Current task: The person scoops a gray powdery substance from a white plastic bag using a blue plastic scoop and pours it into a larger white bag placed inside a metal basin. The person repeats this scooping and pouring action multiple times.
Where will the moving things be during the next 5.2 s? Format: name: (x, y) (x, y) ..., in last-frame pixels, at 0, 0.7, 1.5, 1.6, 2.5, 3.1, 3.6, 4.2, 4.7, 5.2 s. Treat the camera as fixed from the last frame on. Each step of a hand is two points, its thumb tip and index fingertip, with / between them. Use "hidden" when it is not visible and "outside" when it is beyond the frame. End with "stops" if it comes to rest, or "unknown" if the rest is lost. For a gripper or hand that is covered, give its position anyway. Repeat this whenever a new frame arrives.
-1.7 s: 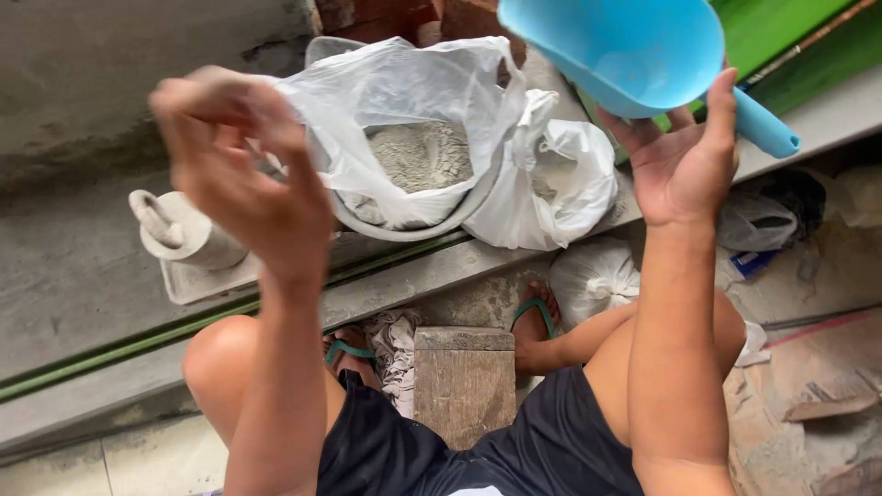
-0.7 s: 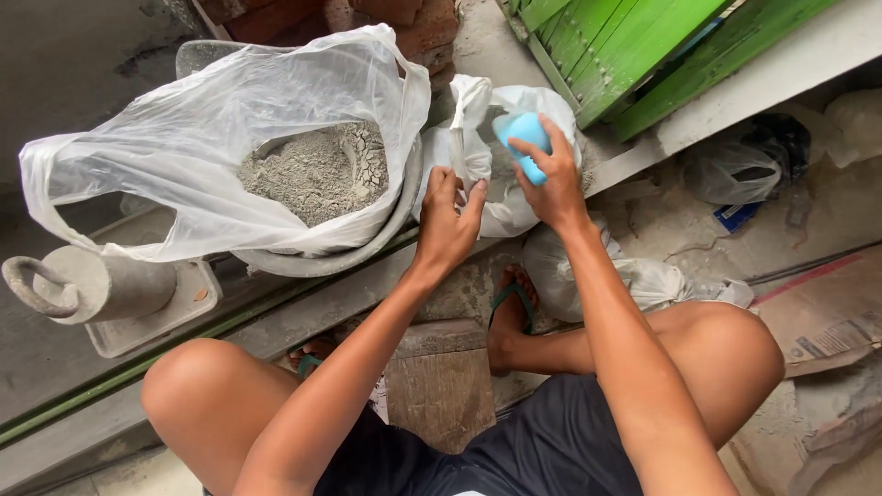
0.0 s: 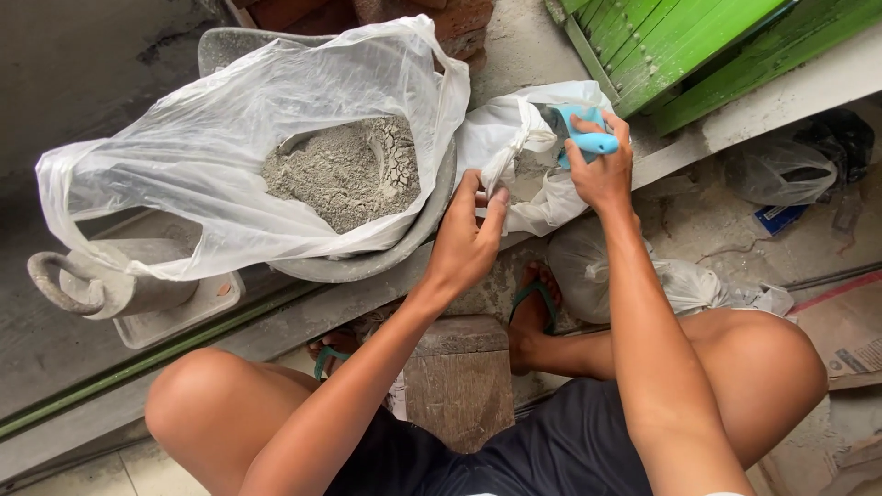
blue plastic scoop: (582, 132) (549, 160) (591, 134) (598, 128) (599, 121) (613, 120) (646, 117) (675, 118) (693, 104) (673, 103)
left hand: (501, 192)/(500, 197) (498, 196)/(499, 200) (529, 243)/(491, 225) (553, 299)/(522, 290) (541, 189)/(536, 187) (639, 228)/(635, 229) (575, 191)/(591, 184) (569, 132)/(547, 156) (568, 38)/(556, 43) (646, 199)/(640, 181)
right hand: (570, 143)/(574, 119) (558, 154)/(564, 136) (640, 140)/(634, 126) (644, 133)/(638, 118) (645, 124)/(637, 113) (666, 118)/(659, 106) (720, 131)/(703, 121) (767, 140)/(736, 133) (785, 134)/(745, 114) (775, 127)/(745, 117)

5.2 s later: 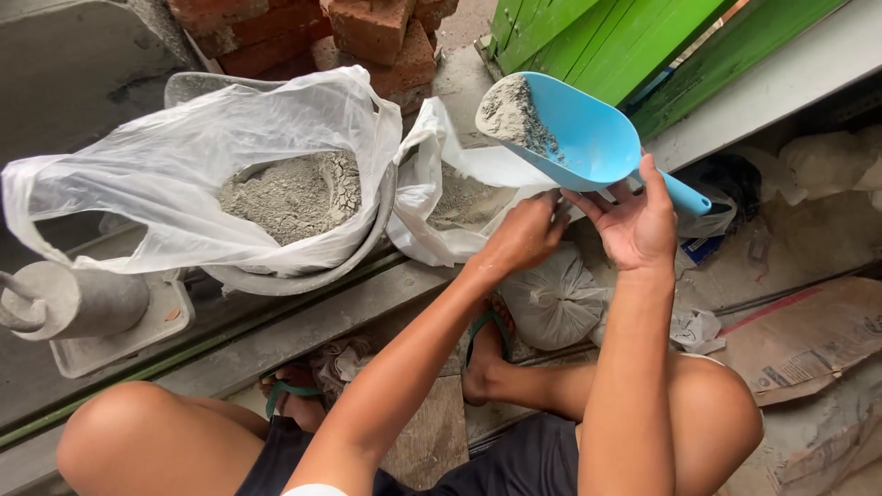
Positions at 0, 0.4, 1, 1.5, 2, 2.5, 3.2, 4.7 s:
blue plastic scoop: (576, 138) (580, 145) (578, 102) (423, 70) (362, 163) (330, 158) (320, 151) (348, 135)
large translucent white plastic bag: (269, 182) (269, 182) (269, 182) (261, 199) (213, 218) (301, 201) (274, 211) (266, 201)
small white plastic bag of gray powder: (466, 196) (461, 224) stops
left hand: (565, 219)/(561, 205) (485, 288)/(491, 263) (126, 230)/outside (45, 232)/(93, 249) (9, 246)/(39, 282) (238, 155)/(153, 67) (134, 183)/(140, 164) (217, 269)/(216, 264)
right hand: (650, 155)/(635, 150) (653, 162)/(634, 161) (650, 129)/(634, 123) (543, 66)/(486, 34) (429, 133)/(425, 124) (381, 144)/(378, 122) (373, 126)/(373, 112) (402, 112)/(395, 94)

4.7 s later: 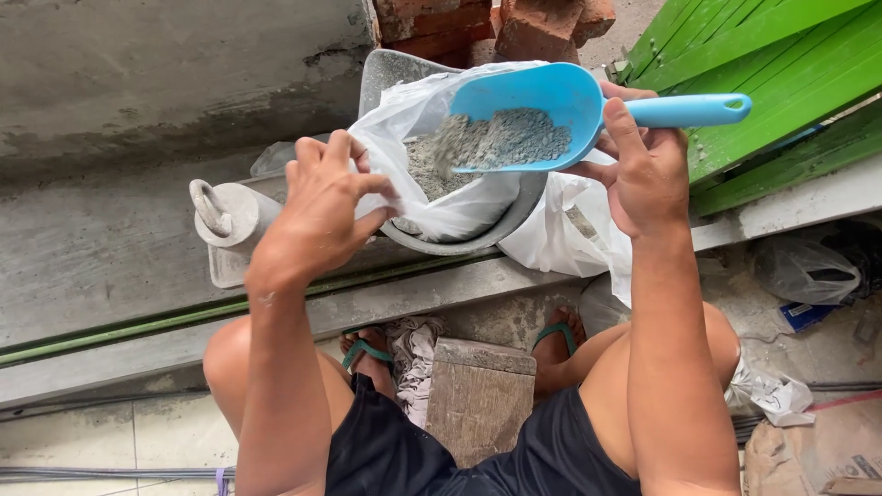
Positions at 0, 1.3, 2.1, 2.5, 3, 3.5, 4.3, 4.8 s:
blue plastic scoop: (546, 117) (645, 101) (695, 210) (736, 170) (655, 141) (704, 126) (635, 223) (598, 228)
large translucent white plastic bag: (434, 165) (456, 157) stops
small white plastic bag of gray powder: (573, 226) (573, 226) (560, 204) (578, 193) (552, 194) (584, 217) (597, 201) (583, 211)
left hand: (401, 212)/(397, 208) (411, 224)/(411, 192) (627, 199)/(594, 219) (646, 114)/(633, 137) (574, 225)/(578, 202) (574, 298)/(580, 308) (571, 211)/(585, 150) (520, 280)/(526, 265)
right hand: (612, 103)/(598, 89) (748, 136)/(741, 97) (726, 259)/(696, 251) (771, 228)/(745, 215) (702, 203)/(685, 185) (759, 172)/(765, 155) (632, 226)/(648, 208) (604, 232)/(615, 219)

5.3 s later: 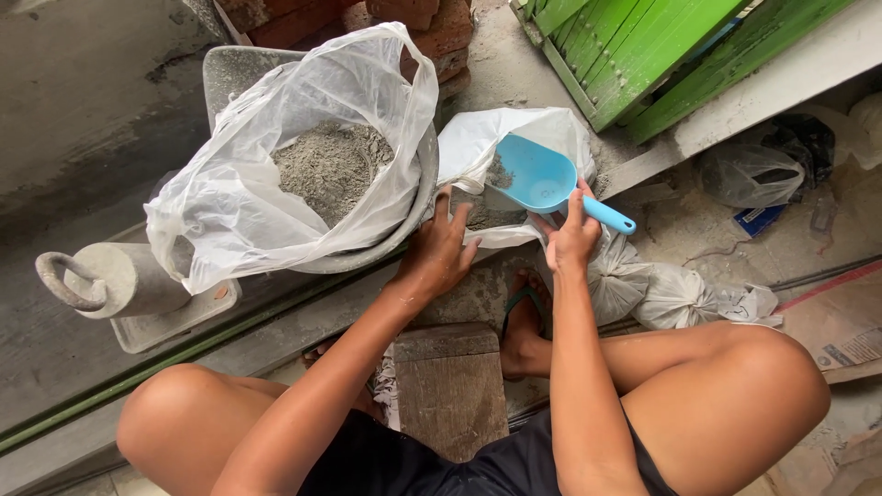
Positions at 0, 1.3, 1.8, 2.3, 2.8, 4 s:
blue plastic scoop: (540, 176) (429, 10) (261, 34) (327, 48) (384, 30) (347, 74)
large translucent white plastic bag: (317, 163) (317, 163) (301, 184) (290, 178) stops
small white plastic bag of gray powder: (503, 179) (432, 240) stops
left hand: (478, 241)/(473, 208) (280, 159)/(181, 90) (210, 177)/(205, 209) (143, 128)/(159, 120) (119, 158)/(104, 148) (163, 192)/(155, 233)
right hand: (582, 191)/(583, 180) (573, 43)/(529, 11) (365, 27)/(351, 29) (428, 48)/(398, 53) outside/(445, 12) (413, 51)/(401, 25)

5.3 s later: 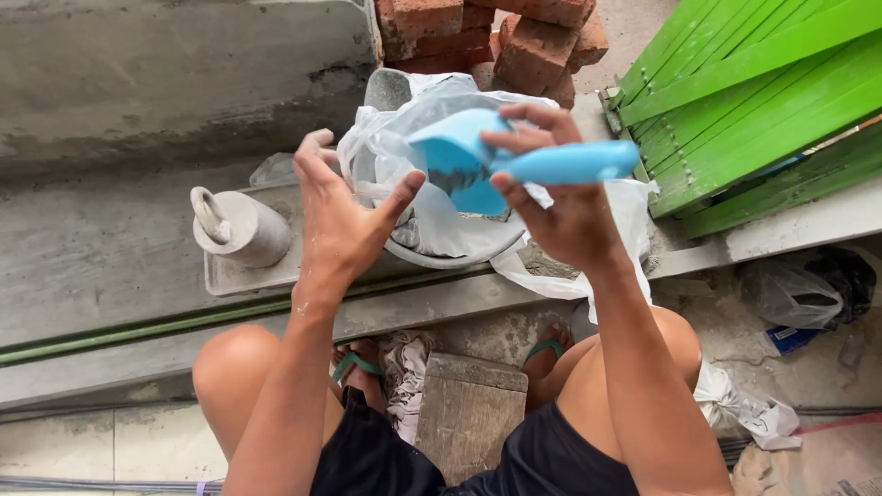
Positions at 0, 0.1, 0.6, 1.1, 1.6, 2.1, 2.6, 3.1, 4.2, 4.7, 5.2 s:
blue plastic scoop: (489, 158) (470, 172) (469, 161) (458, 162) (454, 172) (460, 163) (462, 171) (462, 147) (451, 156) (454, 175) (461, 157)
large translucent white plastic bag: (434, 186) (439, 192) (429, 179) (422, 185) (430, 184) (424, 187) (427, 177) (409, 171) (409, 180) stops
left hand: (418, 176)/(334, 139) (410, 187)/(392, 180) (380, 203)/(373, 230) (366, 196)/(363, 218) (411, 199)/(385, 208) (382, 171)/(337, 164) (370, 156)/(384, 163) (314, 117)/(313, 142) (319, 127)/(330, 155) (336, 123)/(331, 169) (333, 122)/(314, 125)
right hand: (499, 179)/(487, 136) (473, 199)/(459, 165) (472, 167)/(472, 141) (458, 183)/(451, 153) (449, 179)/(437, 152) (452, 184)/(443, 157) (473, 172)/(463, 133) (470, 156)/(471, 102) (447, 183)/(438, 156) (460, 186)/(448, 155) (460, 185)/(449, 164)

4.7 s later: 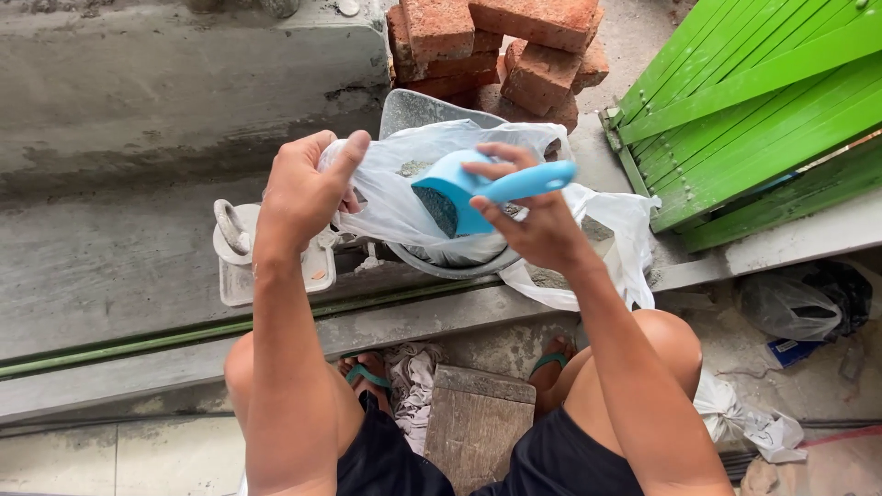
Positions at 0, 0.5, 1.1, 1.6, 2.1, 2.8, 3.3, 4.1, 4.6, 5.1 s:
blue plastic scoop: (471, 189) (476, 172) (458, 233) (518, 159) (478, 184) (471, 170) (478, 190) (462, 179) (466, 193) (505, 147)
large translucent white plastic bag: (438, 193) (435, 193) (484, 183) (475, 198) (442, 192) (439, 204) (450, 198) (445, 200) (442, 201) (450, 203)
left hand: (362, 139)/(355, 182) (361, 138)/(341, 140) (544, 142)/(546, 143) (494, 137)/(470, 49) (445, 209)/(423, 244) (429, 216)/(388, 254) (422, 197)/(395, 241) (389, 191)/(392, 217) (388, 195)/(396, 210) (382, 186)/(367, 219)
right hand: (476, 199)/(466, 169) (475, 198)/(465, 179) (492, 256)/(432, 238) (511, 179)/(504, 145) (481, 202)/(468, 174) (480, 184)/(472, 151) (486, 205)/(472, 179) (462, 209)/(451, 184) (479, 211)/(467, 187) (543, 151)/(540, 114)

